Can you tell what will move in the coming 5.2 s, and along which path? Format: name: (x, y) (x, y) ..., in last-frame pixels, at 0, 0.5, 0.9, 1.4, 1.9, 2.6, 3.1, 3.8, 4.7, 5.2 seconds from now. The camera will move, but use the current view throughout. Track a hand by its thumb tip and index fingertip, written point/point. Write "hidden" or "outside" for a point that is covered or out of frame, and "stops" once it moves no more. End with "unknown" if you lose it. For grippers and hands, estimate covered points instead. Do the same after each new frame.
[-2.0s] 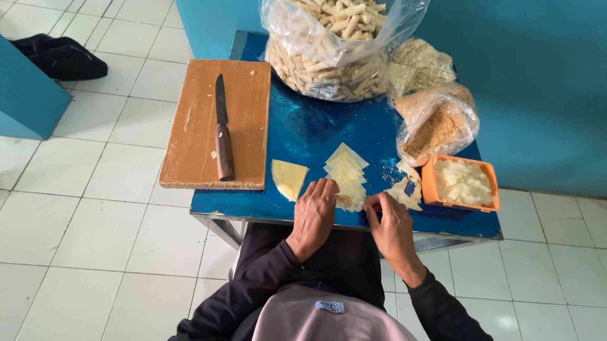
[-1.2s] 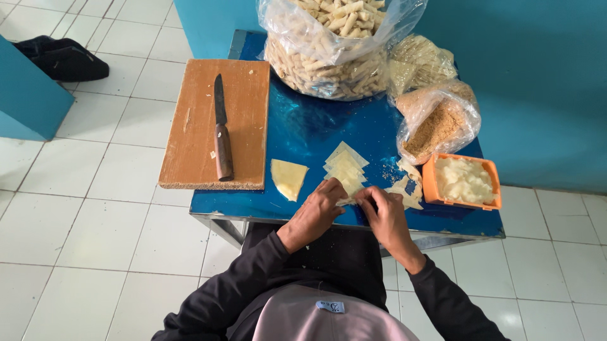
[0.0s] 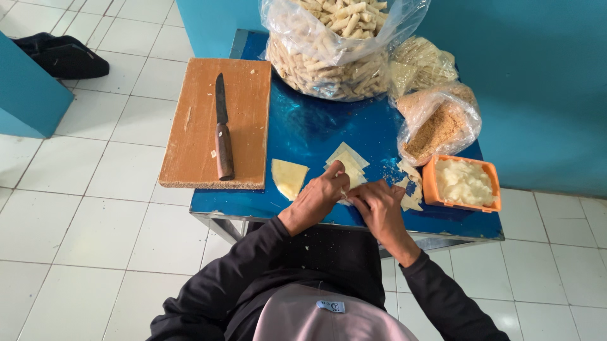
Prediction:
thin pale pastry wrapper: (346, 197) (345, 193) (348, 188) (355, 167) (364, 169) hidden hidden hidden hidden hidden
left hand: (343, 191)/(342, 190) (345, 194)/(342, 188) (339, 193)/(341, 181) (340, 193)/(334, 169) (341, 193)/(337, 170) (341, 192)/(338, 175) (336, 195)/(326, 187) (331, 193)/(329, 187) (336, 201)/(338, 187) (338, 206)/(342, 190)
right hand: (349, 200)/(352, 196) (348, 196)/(351, 191) (360, 202)/(352, 189) (354, 180)/(349, 156) (358, 175)/(366, 146) (457, 42)/(454, 30) (424, 140)/(428, 143) (368, 172)/(368, 169) (383, 213)/(364, 197) (365, 196)/(368, 194)

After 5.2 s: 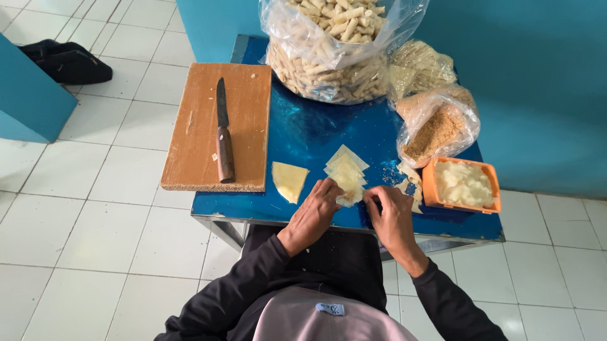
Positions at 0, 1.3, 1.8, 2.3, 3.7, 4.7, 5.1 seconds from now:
thin pale pastry wrapper: (349, 193) (345, 192) (345, 191) (345, 189) (394, 81) hidden hidden
left hand: (339, 208)/(342, 192) (336, 190)/(341, 188) (342, 188)/(338, 188) (341, 185)/(339, 184) (332, 203)/(342, 190) (335, 190)/(324, 184) (327, 189)/(328, 182)
right hand: (366, 198)/(368, 196) (350, 198)/(350, 191) (350, 193)/(351, 189) (350, 191)/(350, 184) (401, 80)/(398, 58) (434, 138)/(433, 148) (359, 173)/(359, 172)

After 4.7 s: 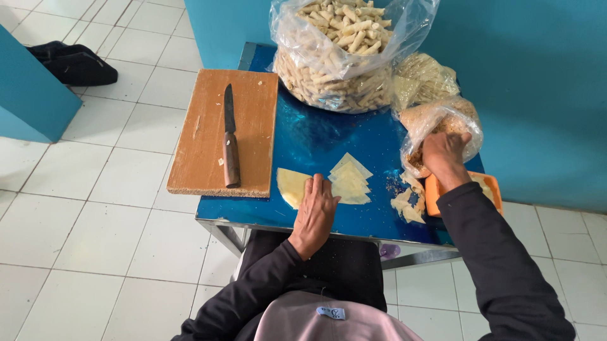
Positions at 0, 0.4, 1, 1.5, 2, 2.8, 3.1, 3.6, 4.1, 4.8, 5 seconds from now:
left hand: (337, 198)/(327, 191) (329, 196)/(330, 189) (330, 195)/(331, 183) (331, 189)/(333, 184) (334, 187)/(334, 179) (346, 200)/(346, 181) (346, 212)/(348, 195) (340, 192)/(344, 190) (344, 189)/(340, 190) (340, 190)/(344, 187) (338, 188)/(342, 185)
right hand: (435, 148)/(434, 158) (361, 181)/(361, 180) (391, 214)/(355, 193) (355, 202)/(362, 195) (365, 200)/(372, 196) (361, 205)/(358, 194) (358, 200)/(357, 196) (354, 199)/(351, 192) (351, 196)/(353, 191) (351, 193)/(353, 187) (351, 191)/(354, 186)

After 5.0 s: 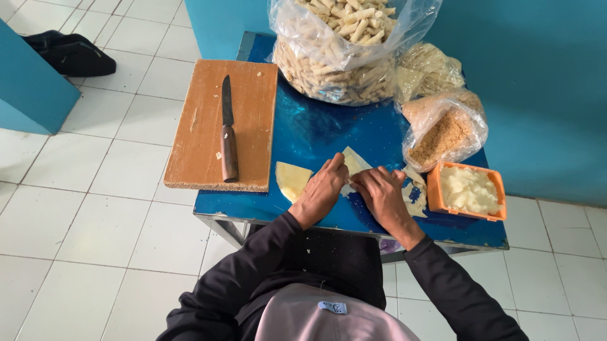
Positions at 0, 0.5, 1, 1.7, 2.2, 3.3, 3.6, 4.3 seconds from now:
thin pale pastry wrapper: (350, 180) (355, 171) (353, 160) (364, 164) (364, 167) (346, 155) hidden hidden
left hand: (338, 182)/(342, 178) (343, 182)/(341, 168) (339, 197)/(350, 182) (368, 171)/(364, 161) (361, 175)/(364, 169) (333, 161)/(337, 163) (347, 180)/(336, 164) (335, 185)/(330, 178)
right hand: (352, 185)/(354, 180) (361, 183)/(352, 172) (351, 171)/(349, 155) (376, 166)/(373, 159) (369, 172)/(372, 157) (354, 160)/(359, 151) (389, 12)/outside (436, 151)/(432, 161)

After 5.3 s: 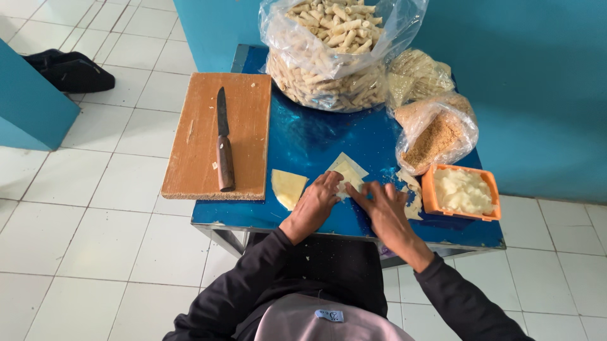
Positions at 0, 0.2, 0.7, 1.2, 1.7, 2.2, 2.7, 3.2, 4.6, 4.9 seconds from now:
thin pale pastry wrapper: (346, 185) (348, 185) (349, 184) (347, 188) (348, 183) (343, 188) (344, 186) (344, 182) (346, 169) (356, 169)
left hand: (339, 198)/(341, 179) (336, 192)/(341, 180) (333, 192)/(341, 186) (343, 202)/(343, 187) (338, 186)/(339, 184) (340, 190)/(340, 186) (337, 184)/(342, 179) (335, 182)/(336, 181) (329, 196)/(337, 180) (343, 186)/(345, 165)
right hand: (373, 209)/(350, 191) (373, 223)/(367, 215) (361, 191)/(367, 189) (357, 196)/(353, 190) (354, 180)/(358, 181) (349, 190)/(349, 185) (348, 183)/(348, 179) (347, 186)/(349, 181) (348, 172)/(347, 164) (366, 173)/(363, 164)

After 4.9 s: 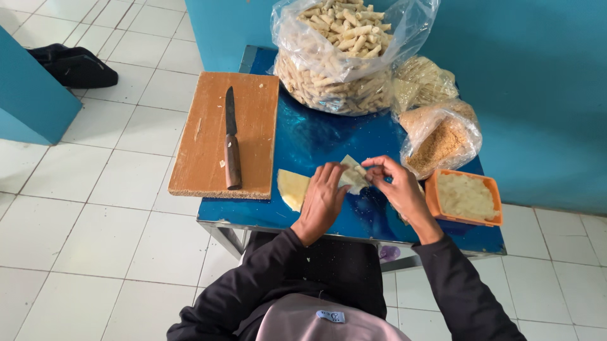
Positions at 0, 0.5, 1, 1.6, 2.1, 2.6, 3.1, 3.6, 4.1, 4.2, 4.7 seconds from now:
thin pale pastry wrapper: (358, 172) (362, 143) hidden hidden hidden hidden hidden hidden hidden hidden hidden
left hand: (345, 188)/(348, 167) (349, 179)/(343, 159) (334, 186)/(330, 178) (328, 182)/(335, 175) (336, 179)/(339, 171) (342, 189)/(344, 171) (345, 194)/(345, 179) (347, 194)/(347, 179) (342, 181)/(347, 177) (336, 178)/(344, 175) (338, 174)/(341, 174)
right hand: (368, 176)/(366, 167) (367, 143)/(365, 136) (433, 139)/(432, 147) (428, 156)/(428, 166) (349, 181)/(347, 178) (372, 192)/(365, 182) (360, 180)/(365, 177) (362, 187)/(355, 182) (357, 175)/(358, 172) (356, 175)/(357, 173) (351, 178)/(353, 176)

